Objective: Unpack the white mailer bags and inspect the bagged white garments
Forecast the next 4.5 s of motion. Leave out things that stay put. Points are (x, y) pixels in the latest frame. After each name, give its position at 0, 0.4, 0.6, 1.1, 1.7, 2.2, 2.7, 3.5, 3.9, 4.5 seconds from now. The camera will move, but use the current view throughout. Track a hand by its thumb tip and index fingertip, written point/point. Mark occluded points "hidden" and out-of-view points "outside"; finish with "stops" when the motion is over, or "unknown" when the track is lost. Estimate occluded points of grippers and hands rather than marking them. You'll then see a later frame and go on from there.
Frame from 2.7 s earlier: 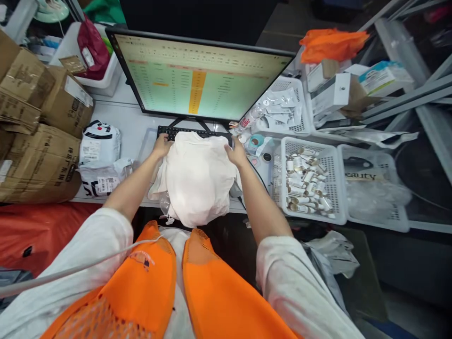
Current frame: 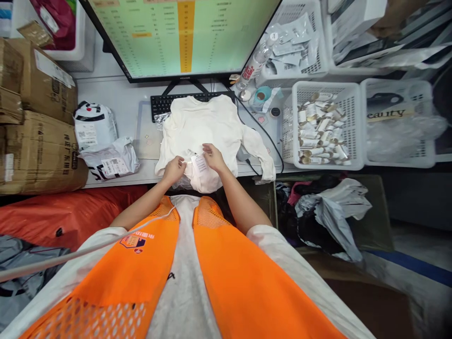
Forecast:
crumpled white mailer bag with red print: (329, 217) (329, 217) (329, 217) (329, 217) (337, 213) outside (220, 155) (202, 134) (156, 144) (156, 148)
left hand: (186, 164)/(186, 161) (194, 163)/(193, 157) (193, 162)/(194, 163) (181, 158)/(184, 154) (194, 165)/(191, 153) (295, 154)/(276, 148) (213, 143)/(209, 136) (186, 140)/(184, 134) (136, 134)/(118, 130) (170, 166)/(160, 152)
right hand: (204, 153)/(201, 146) (196, 173)/(201, 161) (198, 170)/(197, 167) (207, 160)/(207, 158) (341, 222)/(357, 220) outside (263, 140)/(261, 116) (229, 117)/(225, 121) (178, 135)/(182, 131) (171, 139)/(166, 131)

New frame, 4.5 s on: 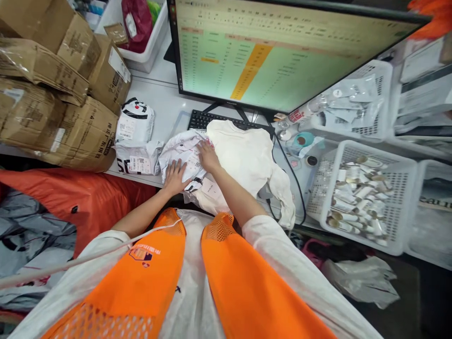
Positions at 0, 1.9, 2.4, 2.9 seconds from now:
crumpled white mailer bag with red print: (184, 158) (182, 169) stops

